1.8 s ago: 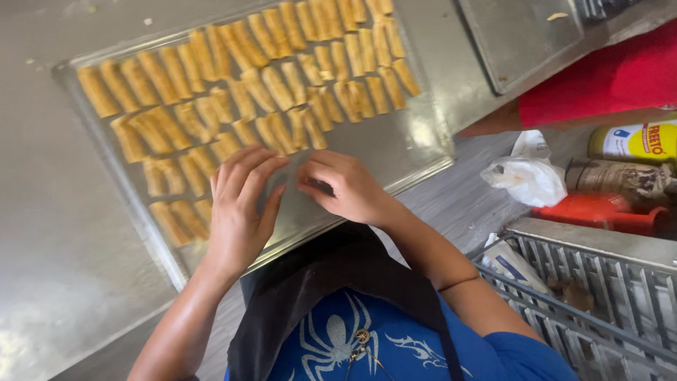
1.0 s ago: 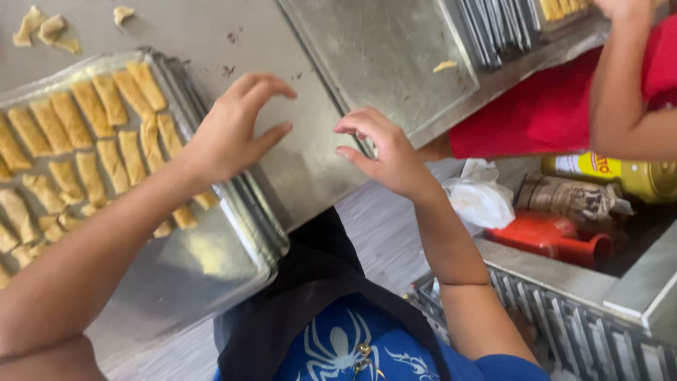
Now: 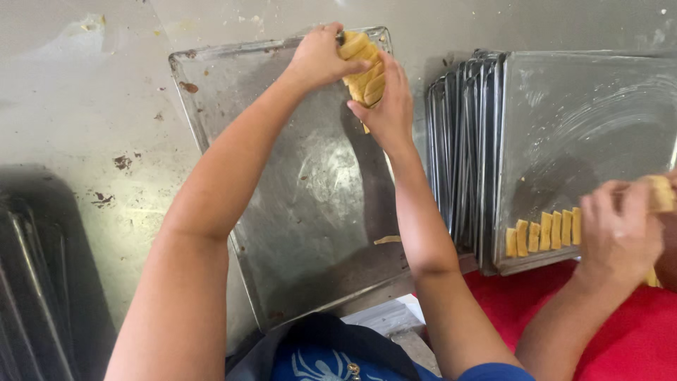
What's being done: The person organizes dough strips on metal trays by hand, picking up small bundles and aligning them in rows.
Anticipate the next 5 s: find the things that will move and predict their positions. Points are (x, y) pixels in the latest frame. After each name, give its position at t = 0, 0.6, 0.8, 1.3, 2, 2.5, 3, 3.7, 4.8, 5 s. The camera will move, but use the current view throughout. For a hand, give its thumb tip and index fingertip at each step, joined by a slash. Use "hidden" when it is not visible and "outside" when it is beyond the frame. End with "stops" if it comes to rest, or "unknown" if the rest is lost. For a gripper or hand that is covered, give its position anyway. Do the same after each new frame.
large bundle of dough strips: (362, 69) (296, 149) (279, 174) (256, 176) (228, 168) (38, 304) outside outside outside outside
small block of dough strips: hidden hidden hidden (300, 166) (370, 139) stops
small handful of dough strips: hidden hidden hidden hidden (336, 168) (170, 253) outside hidden hidden hidden
left hand: (368, 66)/(341, 24) (306, 158)/(280, 116) (289, 184)/(267, 132) (271, 168)/(249, 150) (237, 174)/(228, 124) (43, 302)/(30, 261) outside/(8, 311) outside outside outside
right hand: (349, 104)/(381, 51) (300, 181)/(300, 126) (281, 202)/(281, 149) (281, 188)/(284, 153) (334, 177)/(341, 158) (188, 253)/(163, 226) outside outside outside (1, 307)/(1, 297)

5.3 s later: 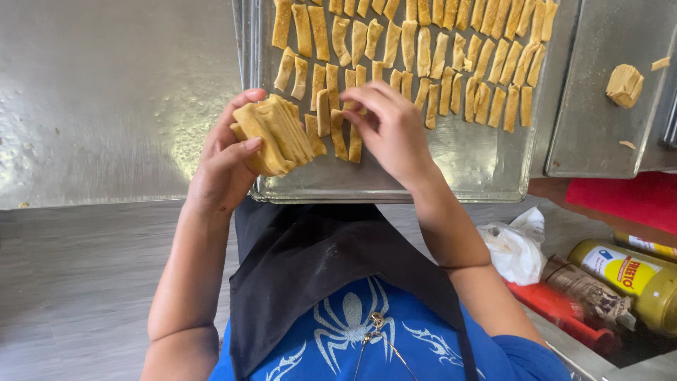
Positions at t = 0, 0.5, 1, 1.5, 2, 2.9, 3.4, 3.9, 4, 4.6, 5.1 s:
large bundle of dough strips: (275, 134) (278, 143) (323, 135) (326, 143) (340, 144) (319, 133) (335, 142) (350, 144) (352, 148) (340, 139) (328, 129)
dough strip: (324, 112) (358, 116) (365, 137) hidden hidden hidden hidden hidden hidden hidden hidden
dough strip: hidden hidden hidden (348, 148) (343, 140) (381, 152) (384, 146) hidden hidden hidden hidden
left hand: (257, 142)/(257, 92) (273, 150)/(270, 101) (316, 134)/(316, 100) (345, 156)/(338, 115) (334, 131)/(337, 108) (329, 134)/(321, 95) (346, 145)/(344, 108) (367, 142)/(366, 115) (368, 140)/(365, 115) (343, 124)/(339, 100) (331, 116)/(322, 95)
right hand: (347, 114)/(346, 99) (366, 135)/(373, 132) (367, 155)/(372, 136) (352, 146)/(350, 121) (354, 138)/(359, 126) (394, 152)/(395, 142) (392, 141)/(398, 122) (375, 149)/(382, 135) (377, 151)/(386, 139) (391, 132)/(397, 126) (355, 163)/(350, 151)

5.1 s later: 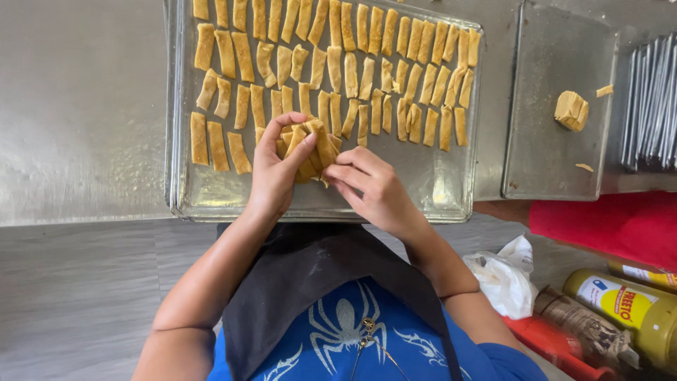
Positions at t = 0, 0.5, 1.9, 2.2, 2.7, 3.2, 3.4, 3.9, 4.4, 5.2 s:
large bundle of dough strips: (309, 150) (295, 134) (310, 163) (319, 159) (331, 161) (322, 159) stops
dough strip: hidden hidden (382, 131) (366, 165) hidden hidden hidden hidden hidden hidden
dough strip: hidden hidden hidden hidden hidden (362, 163) (272, 164) stops
left hand: (312, 138)/(304, 119) (296, 121)/(286, 102) (323, 164)/(325, 141) (325, 163)/(328, 130) (338, 169)/(343, 132) (328, 166)/(333, 128) (332, 167)/(336, 128) (323, 163)/(326, 124) (323, 165)/(326, 125) (326, 161)/(321, 115)
right hand: (333, 182)/(327, 170) outside (387, 143)/(395, 133) (356, 186)/(366, 174) (353, 169)/(357, 142) (360, 157)/(365, 139) (352, 161)/(355, 138) (361, 163)/(366, 153) (357, 144)/(364, 135) (358, 155)/(362, 140)

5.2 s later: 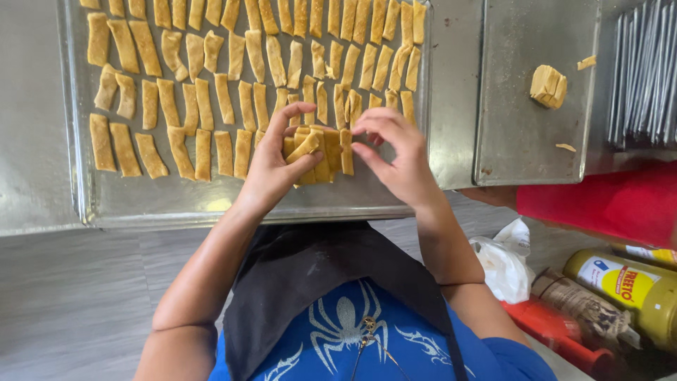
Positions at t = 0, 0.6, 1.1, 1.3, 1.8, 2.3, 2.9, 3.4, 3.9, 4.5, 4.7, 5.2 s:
large bundle of dough strips: (312, 155) (319, 153) (323, 153) (320, 153) (325, 154) (340, 151) (350, 153) (341, 150) (314, 147) (122, 125) (108, 118) (131, 131)
dough strip: (347, 151) hidden hidden hidden hidden hidden (302, 140) (302, 140) hidden hidden hidden hidden
dough strip: hidden hidden (357, 179) (360, 164) hidden hidden hidden hidden hidden hidden hidden hidden
dough strip: hidden hidden hidden hidden (361, 186) (368, 171) (368, 171) (368, 171) hidden hidden hidden hidden
dough strip: hidden hidden hidden hidden hidden (354, 137) (378, 161) (378, 161) hidden hidden hidden hidden
dough strip: hidden hidden hidden hidden hidden hidden hidden (393, 174) (367, 161) (325, 140) stops
dough strip: hidden hidden hidden hidden hidden hidden hidden hidden hidden (187, 169) (153, 172) (128, 175)
left hand: (319, 154)/(311, 107) (325, 150)/(322, 108) (324, 143)/(333, 111) (323, 143)/(332, 109) (328, 143)/(337, 111) (345, 144)/(357, 108) (355, 146)/(368, 111) (350, 143)/(362, 112) (315, 139)/(329, 101) (120, 107)/(121, 78) (108, 102)/(119, 79) (142, 114)/(159, 103)
right hand: (352, 146)/(355, 131) (355, 157)/(360, 143) (365, 183)/(368, 174) (362, 160)/(365, 145) (376, 196)/(382, 184) (357, 142)/(359, 126) (378, 153)/(385, 129) (393, 165)/(398, 153) (329, 152)/(332, 133) (195, 173)/(196, 159) (169, 162)/(172, 160) (140, 150)/(146, 145)

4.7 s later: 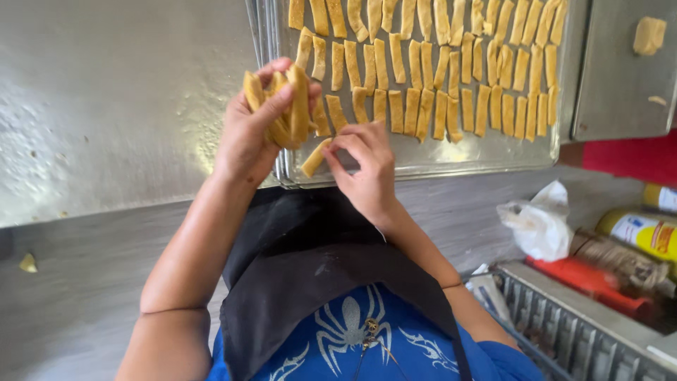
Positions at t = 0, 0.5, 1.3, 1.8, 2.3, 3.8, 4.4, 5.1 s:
large bundle of dough strips: (279, 106) (292, 118) (301, 115) (325, 124) (317, 117) (315, 129) (325, 135) (331, 157)
dough strip: (315, 158) (177, 184) stops
dough strip: hidden (305, 121) (209, 188) stops
dough strip: hidden hidden (353, 147) (300, 165) (242, 186) stops
left hand: (285, 90)/(287, 66) (306, 100)/(316, 88) (307, 98)/(327, 72) (330, 127)/(356, 87) (322, 110)/(340, 83) (329, 149)/(354, 122) (343, 150)/(347, 129) (331, 167)/(339, 145)
right hand: (326, 147)/(334, 145) (319, 137)/(332, 132) (359, 160)/(370, 148) (342, 134)/(351, 114) (354, 151)/(368, 136) (352, 173)/(354, 151) (367, 162)/(369, 150) (360, 158)/(370, 147)

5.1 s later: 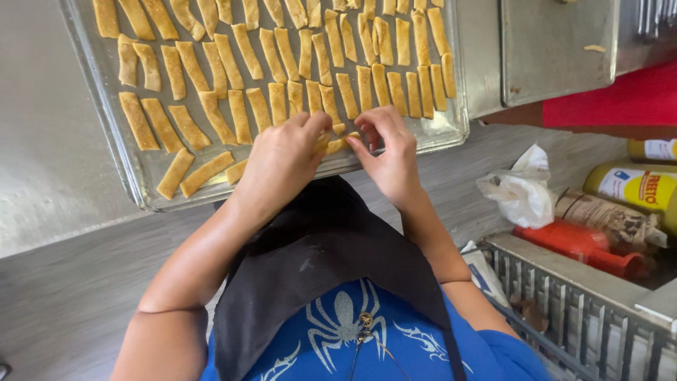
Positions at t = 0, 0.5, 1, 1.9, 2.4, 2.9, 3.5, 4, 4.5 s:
large bundle of dough strips: (320, 140) (303, 126) (328, 120) (301, 94) (330, 105) (327, 98) (375, 128) (319, 140) hidden
dough strip: (341, 143) (323, 153) stops
dough strip: hidden hidden (352, 121) (346, 140) (357, 145) (371, 151) stops
dough strip: hidden hidden hidden hidden (356, 128) (386, 139) (391, 156) (397, 170) (397, 170)
dough strip: hidden hidden hidden hidden hidden hidden (404, 140) (415, 148) (426, 155)
left hand: (322, 151)/(327, 125) (302, 92)/(318, 79) (330, 110)/(347, 74) (311, 91)/(307, 69) (354, 118)/(357, 87) (337, 104)/(340, 79) (391, 135)/(390, 116) (320, 103)/(334, 97) unknown
right hand: (350, 138)/(359, 124) (342, 133)/(347, 114) (354, 129)/(366, 90) (359, 135)/(367, 127) (365, 120)/(375, 107) (395, 134)/(407, 124) (419, 138)/(423, 128) (432, 139)/(443, 138) (437, 79)/(437, 65)

